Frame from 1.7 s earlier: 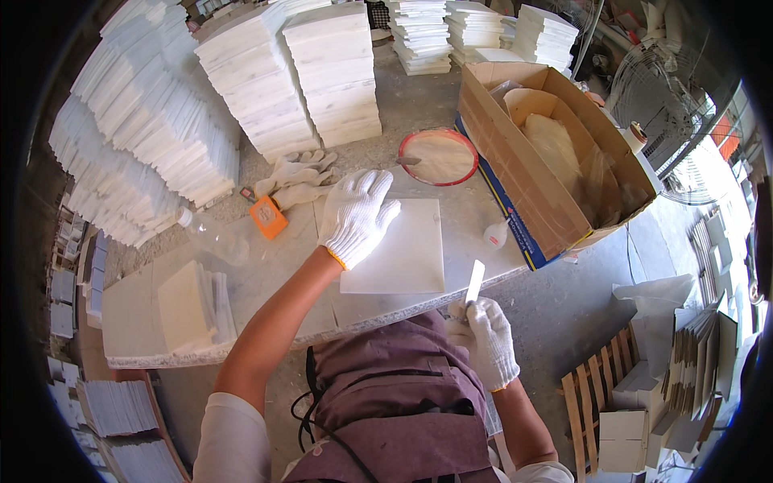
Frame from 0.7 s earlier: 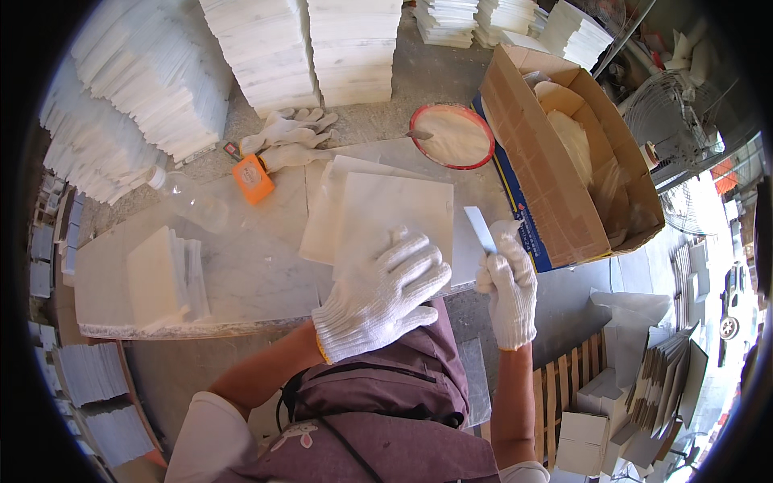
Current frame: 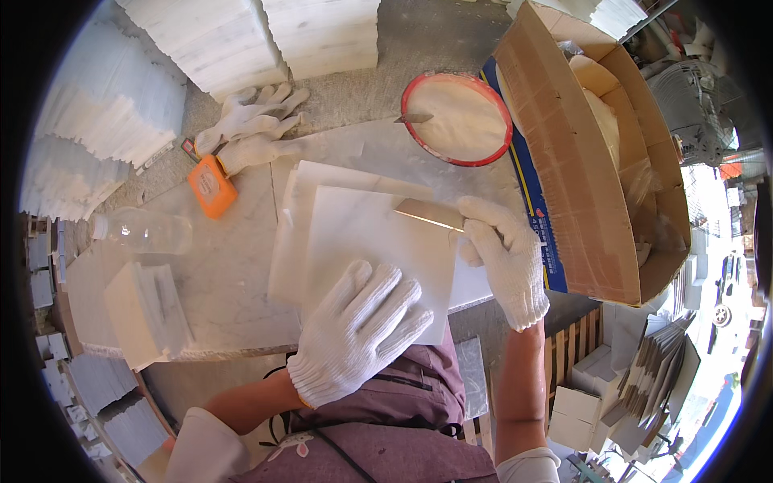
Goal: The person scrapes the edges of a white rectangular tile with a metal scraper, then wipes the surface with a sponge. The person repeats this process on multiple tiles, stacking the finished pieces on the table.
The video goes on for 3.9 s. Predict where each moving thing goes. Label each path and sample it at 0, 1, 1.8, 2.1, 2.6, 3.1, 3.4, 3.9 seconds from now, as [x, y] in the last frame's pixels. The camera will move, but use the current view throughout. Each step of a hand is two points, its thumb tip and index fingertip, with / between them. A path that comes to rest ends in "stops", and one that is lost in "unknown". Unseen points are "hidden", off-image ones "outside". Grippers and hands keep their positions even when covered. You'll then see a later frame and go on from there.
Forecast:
flat metal scraper blade: [430, 215] [427, 220] [431, 226] [427, 223] [432, 224] [424, 239] [419, 229] [418, 244]
left hand: [390, 333]/[413, 318] [410, 336]/[427, 316] [405, 338]/[431, 316] [405, 338]/[429, 318] [405, 337]/[429, 317] stops
right hand: [474, 224]/[465, 207] [471, 242]/[461, 224] [468, 258]/[462, 234] [470, 254]/[461, 230] [472, 259]/[462, 232] [467, 257]/[456, 235] [462, 240]/[452, 222] [463, 249]/[448, 232]

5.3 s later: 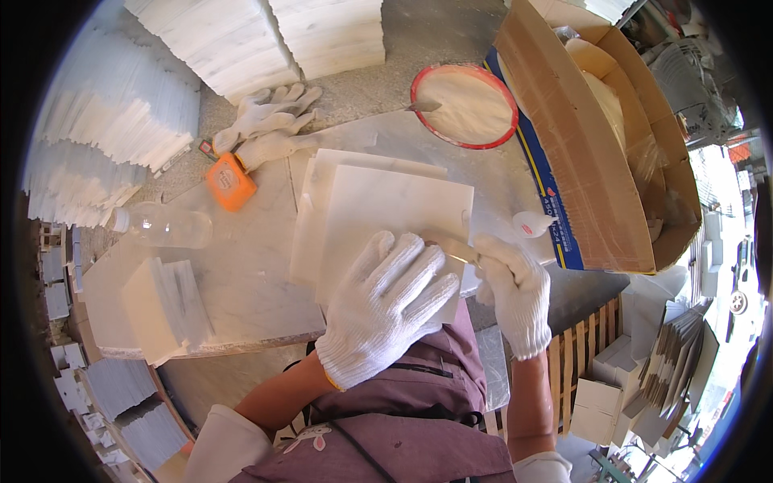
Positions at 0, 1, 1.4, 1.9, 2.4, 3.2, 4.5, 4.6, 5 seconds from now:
white square marble tile: [396, 239] [393, 243] [395, 247] [398, 264] [396, 271] [396, 267] [408, 251] [412, 251] [417, 254]
flat metal scraper blade: [451, 246] [524, 273] [487, 192] [478, 191] [475, 215] [475, 199] [473, 338] [515, 336] [518, 327]
left hand: [431, 320]/[449, 283] [396, 239]/[386, 199] [398, 224]/[391, 175] [418, 247]/[420, 194] [418, 244]/[417, 193] [416, 243]/[414, 193] [448, 363]/[445, 349] [443, 344]/[442, 318] [469, 433]/[496, 396]
right hand: [493, 260]/[478, 247] [499, 288]/[486, 275] [483, 226]/[488, 197] [475, 219]/[472, 193] [467, 232]/[461, 213] [467, 229]/[463, 209] [466, 363]/[470, 332] [489, 357]/[492, 334] [543, 326]/[537, 308]

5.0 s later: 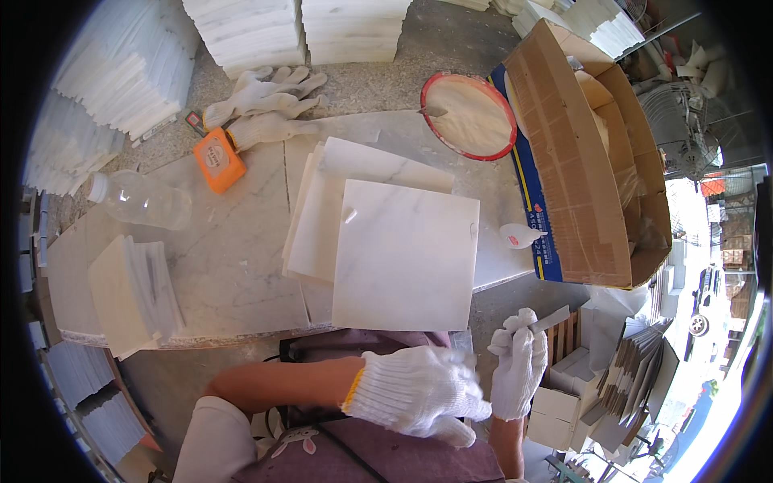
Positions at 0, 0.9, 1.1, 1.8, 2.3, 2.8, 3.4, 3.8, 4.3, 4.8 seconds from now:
white square marble tile: [406, 255] [396, 250] [395, 251] [376, 239] [370, 239] [385, 200] [381, 210] [382, 211] [400, 206] [404, 204]
flat metal scraper blade: [503, 331] [509, 312] [503, 335] [406, 316] [378, 347] [511, 166] [479, 146] [467, 142] [492, 129] [473, 129]
left hand: [463, 430]/[487, 395] [428, 373]/[454, 331] [420, 359]/[447, 323] [398, 214]/[396, 149] [410, 182]/[400, 161] [395, 126]/[379, 131] [369, 136]/[367, 137] [371, 138]/[368, 134] [376, 144]/[374, 133] [375, 146]/[373, 131]
right hand: [525, 331]/[519, 315] [500, 340]/[491, 315] [486, 347]/[476, 331] [426, 335]/[445, 312] [418, 352]/[435, 327] [513, 204]/[515, 183] [492, 158]/[490, 148] [482, 148]/[479, 140] [526, 159]/[515, 141] [521, 160]/[510, 136]

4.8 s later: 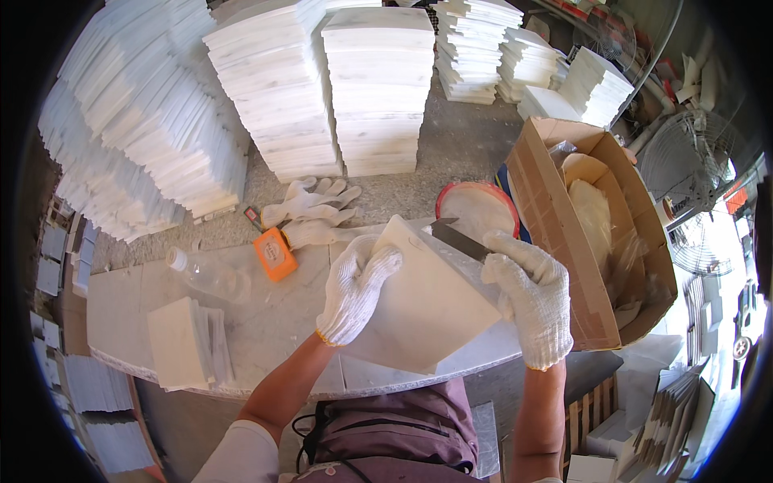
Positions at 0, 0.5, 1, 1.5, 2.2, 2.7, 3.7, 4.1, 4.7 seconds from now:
white square marble tile: [425, 296] [422, 298] [421, 299] [420, 297] [419, 299] [416, 302] [406, 312] [404, 313] [412, 311]
flat metal scraper blade: [460, 242] [445, 246] [442, 246] [441, 248] [444, 255] [450, 244] [379, 248] [361, 245] [479, 225]
left hand: [393, 257]/[393, 244] [390, 259]/[389, 242] [391, 261]/[389, 243] [390, 260]/[389, 244] [390, 262]/[387, 245] [384, 263]/[383, 247] [373, 279]/[372, 262] stops
right hand: [495, 261]/[491, 242] [481, 268]/[482, 245] [479, 267]/[484, 241] [481, 272]/[482, 244] [484, 275]/[489, 247] [489, 263]/[486, 241] [427, 245]/[417, 234] [414, 242]/[406, 232] [498, 229]/[496, 216]

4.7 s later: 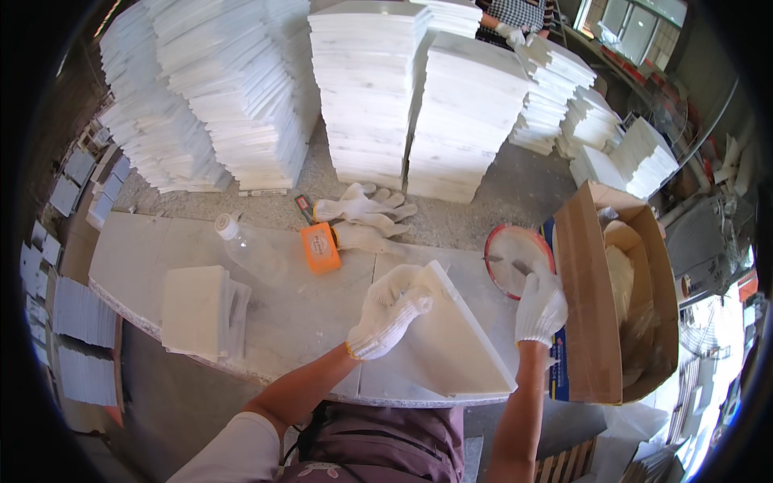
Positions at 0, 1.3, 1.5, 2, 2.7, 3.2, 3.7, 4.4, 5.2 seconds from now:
small white glue bottle: hidden [561, 331] [548, 304] [496, 277] [491, 275] [489, 274] [488, 273] [486, 273] [492, 280]
right hand: [534, 275]/[535, 263] [544, 338]/[563, 323] [533, 316]/[543, 296] [514, 292]/[510, 257] [518, 281]/[511, 256] [512, 292]/[506, 250] [518, 283]/[509, 257] [518, 284]/[509, 255] [523, 293]/[512, 264]

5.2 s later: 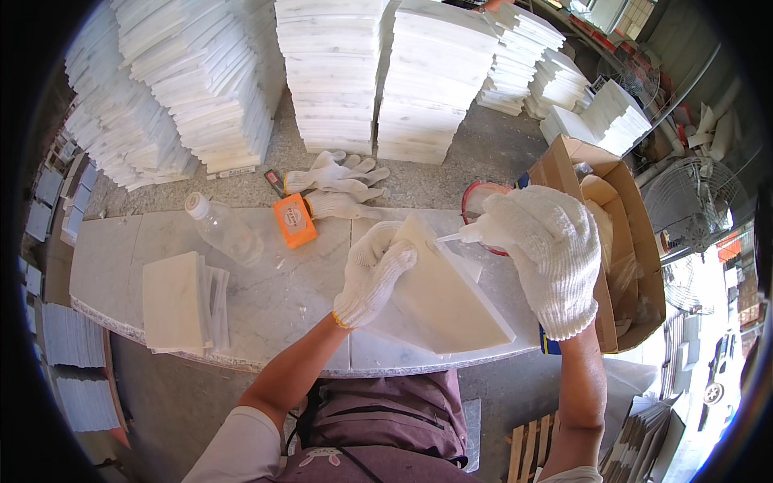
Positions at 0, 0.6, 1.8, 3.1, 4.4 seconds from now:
white square marble tile: [441, 290] [442, 290] [437, 286] [454, 279] [446, 282]
small white glue bottle: [479, 231] [481, 231] [521, 310] hidden hidden
left hand: [412, 251]/[414, 234] [413, 252]/[415, 234] [411, 248]/[410, 230] [442, 231]/[434, 232] [420, 236]/[418, 227]
right hand: [511, 244]/[499, 213] [512, 241]/[501, 211] [515, 334]/[550, 319] [515, 265]/[534, 251] [500, 252]/[501, 247]

